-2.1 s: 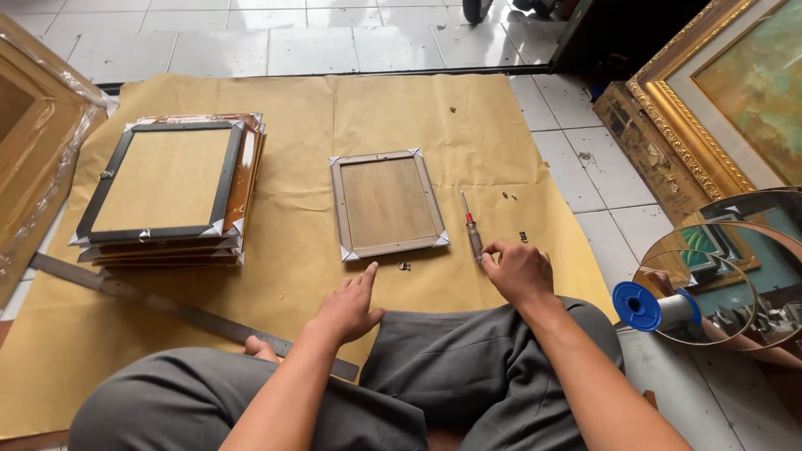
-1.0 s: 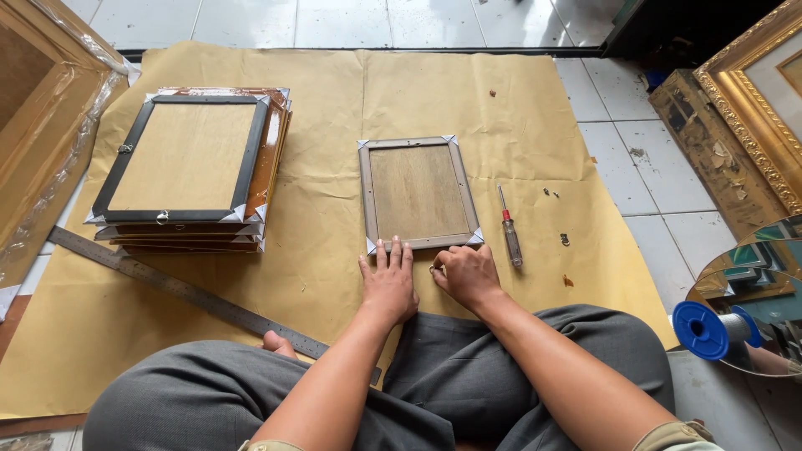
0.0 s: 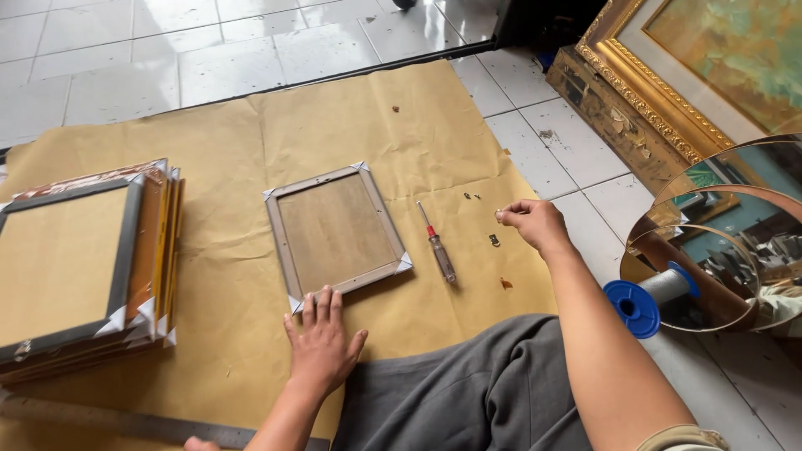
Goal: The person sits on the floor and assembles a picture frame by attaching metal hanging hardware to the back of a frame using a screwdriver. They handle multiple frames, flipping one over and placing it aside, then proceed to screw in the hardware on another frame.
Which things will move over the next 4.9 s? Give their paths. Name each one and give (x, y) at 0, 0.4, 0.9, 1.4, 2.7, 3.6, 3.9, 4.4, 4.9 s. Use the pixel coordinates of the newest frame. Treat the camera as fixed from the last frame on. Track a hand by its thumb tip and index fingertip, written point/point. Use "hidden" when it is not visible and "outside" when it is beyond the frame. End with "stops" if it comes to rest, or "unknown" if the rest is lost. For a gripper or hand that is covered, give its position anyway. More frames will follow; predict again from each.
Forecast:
small picture frame with gray-brown back and ornate front: (337, 234) (337, 234) (337, 234) (337, 234) (325, 222) (368, 222) (343, 274) (346, 271) (541, 226)
small metal frame hanger: (499, 213) (494, 231) (491, 238) hidden (495, 242) stops
left hand: (364, 331)/(336, 293) (365, 324)/(345, 284) (364, 324)/(343, 282) (362, 328)/(340, 286) (261, 263)/(256, 269) (195, 255)/(172, 257) (211, 244)/(251, 265) (238, 251)/(263, 267) (321, 204)/(414, 171)
right hand: (498, 216)/(502, 219) (503, 227)/(498, 230) (503, 233)/(496, 235) (477, 239)/(475, 245) (354, 295)/(366, 243) (426, 226)/(425, 229) (406, 222)/(391, 236) (416, 218)/(411, 219) (674, 225)/(696, 191)

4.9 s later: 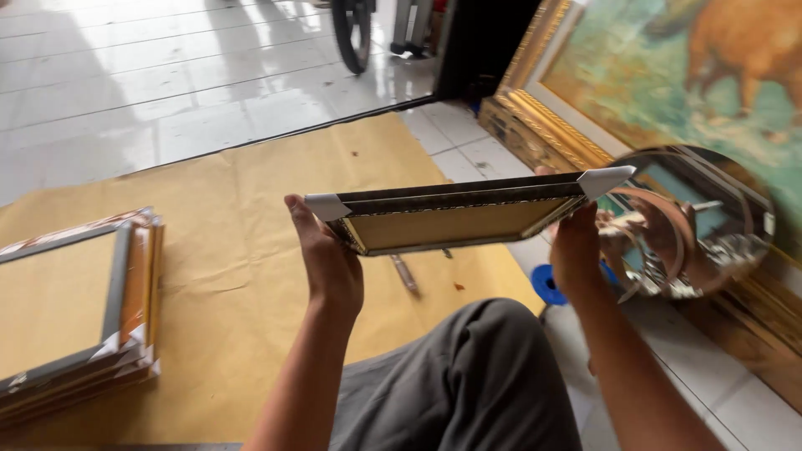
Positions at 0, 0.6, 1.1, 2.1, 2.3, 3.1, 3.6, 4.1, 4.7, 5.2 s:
small picture frame with gray-brown back and ornate front: (461, 218) (786, 376) (704, 411) (714, 401) (699, 388) (699, 388) hidden hidden hidden hidden
screwdriver with clear and red handle: (401, 269) (401, 269) (401, 269) (401, 269) (401, 269) (401, 269) (396, 257) (392, 255) (405, 261) (417, 266)
left hand: (290, 200)/(357, 177) (689, 298)/(686, 289) (651, 362)/(620, 354) (647, 374)/(629, 339) (657, 370)/(630, 328) (296, 275)/(307, 309) (284, 336)/(275, 314) (286, 351)/(279, 323) (286, 348)/(288, 320) outside
right hand: (557, 210)/(565, 184) outside outside outside outside (439, 212)/(392, 235) (390, 264)/(385, 252) (392, 265)/(379, 257) (390, 272)/(386, 263) (212, 303)/(218, 293)

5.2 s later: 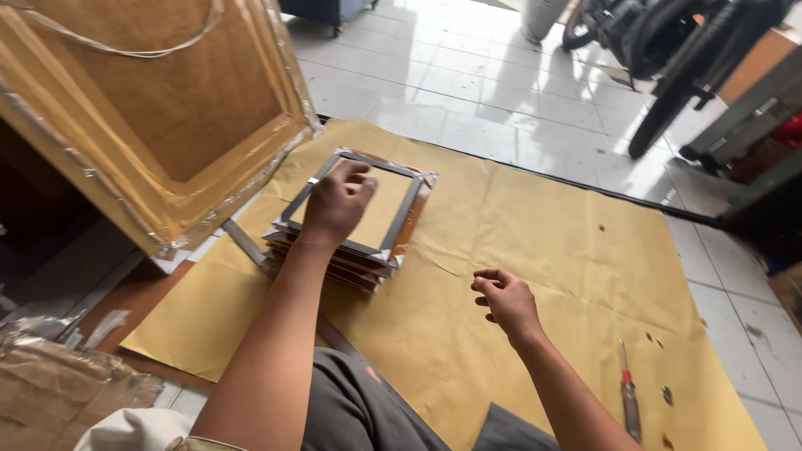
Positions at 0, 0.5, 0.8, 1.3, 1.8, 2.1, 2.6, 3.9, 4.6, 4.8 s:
black picture frame with plywood backing: (363, 204) (353, 199) (352, 197) (433, 169) (541, 253) (533, 305) (522, 297) (524, 283) stops
screwdriver with clear and red handle: (627, 388) (627, 388) (627, 388) (627, 388) (627, 388) (627, 388) (627, 388) (605, 322) (568, 305) (565, 306)
left hand: (376, 181)/(371, 168) (291, 213)/(277, 217) (287, 217)/(276, 214) (368, 209)/(352, 184) (481, 289)/(478, 266) (475, 322)/(468, 309) (483, 316)/(472, 305) (521, 390)/(514, 343) (523, 382)/(520, 331) (523, 380)/(522, 330)
right hand: (475, 283)/(475, 277) (392, 238)/(395, 236) (393, 232)/(397, 227) (486, 216)/(490, 201) (607, 316)/(607, 297) (593, 364)/(588, 347) (570, 355)/(570, 339) (607, 350)/(634, 343) (584, 298)/(597, 284) (581, 299)/(588, 285)

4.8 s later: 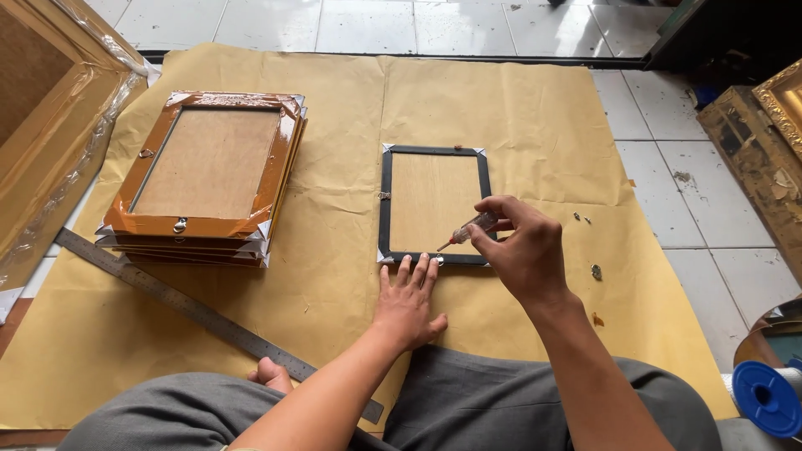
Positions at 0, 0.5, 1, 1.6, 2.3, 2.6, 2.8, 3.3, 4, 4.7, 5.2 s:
right hand: (474, 225)/(478, 207) (464, 230)/(469, 213) (467, 230)/(473, 211) (462, 212)/(480, 214) (466, 248)/(466, 246) (453, 252)/(451, 235) (440, 216)/(480, 212) (448, 243)/(467, 238) (446, 218)/(488, 173) (464, 248)/(462, 246) (447, 227)/(487, 165)

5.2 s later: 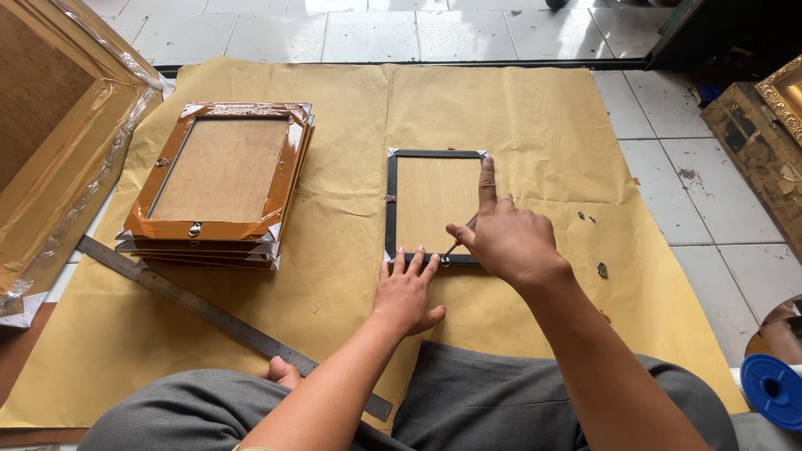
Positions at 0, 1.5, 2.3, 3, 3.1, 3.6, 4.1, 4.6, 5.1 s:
screwdriver with clear and red handle: (466, 231) (461, 240) (464, 238) (455, 243) (452, 239) (463, 241) (461, 235) (469, 240) (463, 234)
right hand: (450, 224)/(488, 164) (466, 230)/(475, 232) (456, 208)/(496, 219) (473, 239)/(443, 258) (470, 242)/(418, 225) (464, 223)/(490, 222) (492, 235)/(434, 214) (468, 218)/(491, 224) (470, 255)/(439, 179)

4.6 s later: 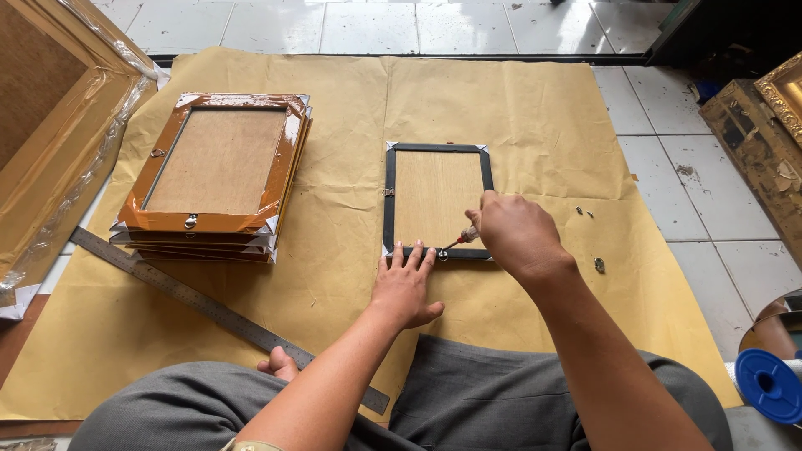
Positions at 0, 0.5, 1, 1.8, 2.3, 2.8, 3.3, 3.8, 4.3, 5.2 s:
right hand: (468, 212)/(490, 219) (470, 249)/(440, 173) (467, 219)/(470, 195) (455, 209)/(488, 218) (490, 227)/(455, 242) (468, 209)/(493, 219) (473, 240)/(424, 230) (463, 211)/(487, 225) (492, 242)/(445, 239) (491, 234)/(459, 242)

